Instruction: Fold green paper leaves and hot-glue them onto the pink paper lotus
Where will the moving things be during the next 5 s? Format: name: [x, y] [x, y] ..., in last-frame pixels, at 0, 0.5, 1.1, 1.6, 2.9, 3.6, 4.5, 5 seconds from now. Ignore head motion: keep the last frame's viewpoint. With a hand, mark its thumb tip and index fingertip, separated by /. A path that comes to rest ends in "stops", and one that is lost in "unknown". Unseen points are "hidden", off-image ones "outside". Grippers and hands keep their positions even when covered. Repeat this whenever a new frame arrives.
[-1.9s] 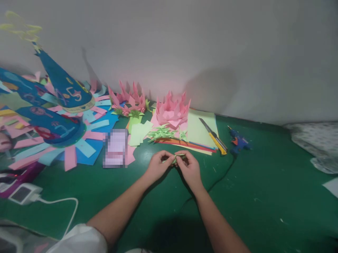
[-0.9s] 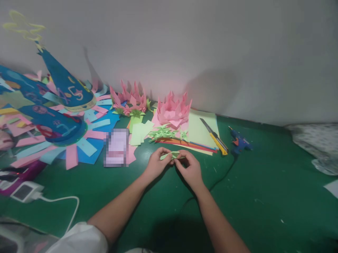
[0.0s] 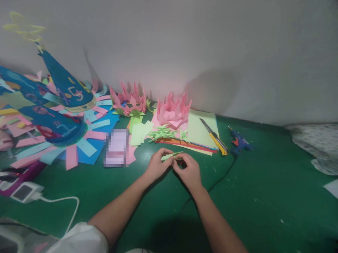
right hand: [175, 162]/[175, 161] [175, 160]/[172, 159] [179, 158]/[175, 156] [180, 157]/[175, 156] [176, 159]/[173, 160] [176, 159]/[180, 153] [175, 161]/[174, 160] [174, 162]/[173, 159]

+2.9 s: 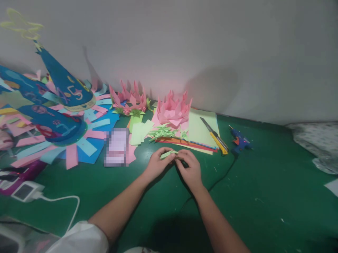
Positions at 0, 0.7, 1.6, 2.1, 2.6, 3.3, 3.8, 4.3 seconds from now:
right hand: [177, 158]/[174, 159] [177, 158]/[180, 153] [176, 160]/[174, 160] [174, 161]/[173, 158] [175, 161]/[174, 158] [175, 159]/[173, 156] [176, 159]/[177, 156] [176, 160]/[176, 160]

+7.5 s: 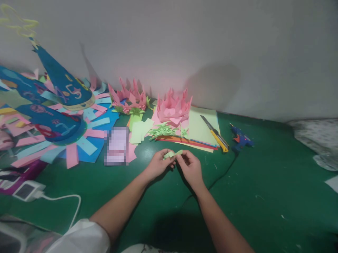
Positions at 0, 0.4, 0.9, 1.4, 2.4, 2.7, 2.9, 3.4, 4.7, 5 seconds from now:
folded light green paper leaf: [173, 155] [174, 154] [173, 155] [172, 157] [174, 162] [173, 157] stops
left hand: [179, 155]/[174, 156] [179, 156]/[176, 159] [177, 157]/[174, 159] [175, 159]/[174, 158] [175, 158]/[173, 162] [175, 157]/[172, 159] [173, 157]/[170, 155] [176, 156]/[171, 149] stops

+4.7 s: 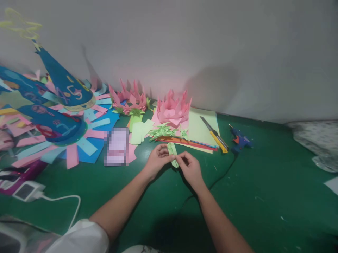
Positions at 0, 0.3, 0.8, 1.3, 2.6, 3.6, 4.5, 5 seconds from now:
left hand: [176, 157]/[170, 148] [175, 155]/[169, 148] [177, 160]/[172, 157] [177, 161]/[179, 159] [174, 158]/[175, 155] [175, 152]/[173, 157] stops
right hand: [176, 156]/[178, 162] [174, 158]/[175, 161] [178, 157]/[180, 148] [182, 154]/[181, 149] [180, 155]/[182, 148] [178, 158]/[176, 153] [176, 158]/[176, 155] [176, 157]/[175, 156]

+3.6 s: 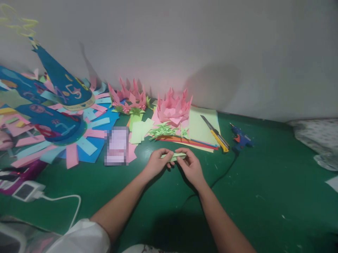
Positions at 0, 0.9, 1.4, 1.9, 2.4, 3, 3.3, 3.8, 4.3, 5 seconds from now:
folded light green paper leaf: [174, 156] [174, 157] [174, 158] [174, 158] [175, 157] [173, 152] [172, 152] [170, 151] stops
left hand: [175, 152]/[174, 156] [177, 154]/[173, 157] [177, 154]/[172, 157] [177, 156]/[174, 158] [179, 159]/[175, 159] [176, 152]/[173, 151] [176, 152]/[172, 151] [173, 151]/[170, 149] [170, 151]/[170, 148] [171, 150]/[171, 145]

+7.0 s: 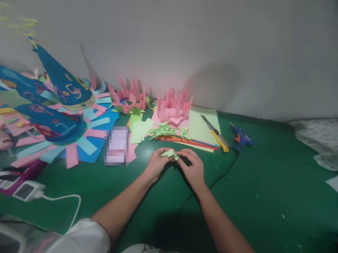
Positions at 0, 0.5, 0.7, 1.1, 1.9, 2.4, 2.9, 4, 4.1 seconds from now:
left hand: [176, 155]/[173, 151] [178, 156]/[175, 153] [179, 158]/[176, 155] [182, 157]/[179, 157] [176, 156]/[174, 152] [177, 158]/[175, 153] [176, 159]/[173, 152] [179, 157]/[171, 146] [178, 157]/[170, 146]
right hand: [178, 157]/[176, 154] [179, 156]/[180, 157] [181, 156]/[182, 159] [183, 154]/[182, 159] [177, 159]/[177, 145] [179, 157]/[177, 157] [180, 158]/[178, 159] stops

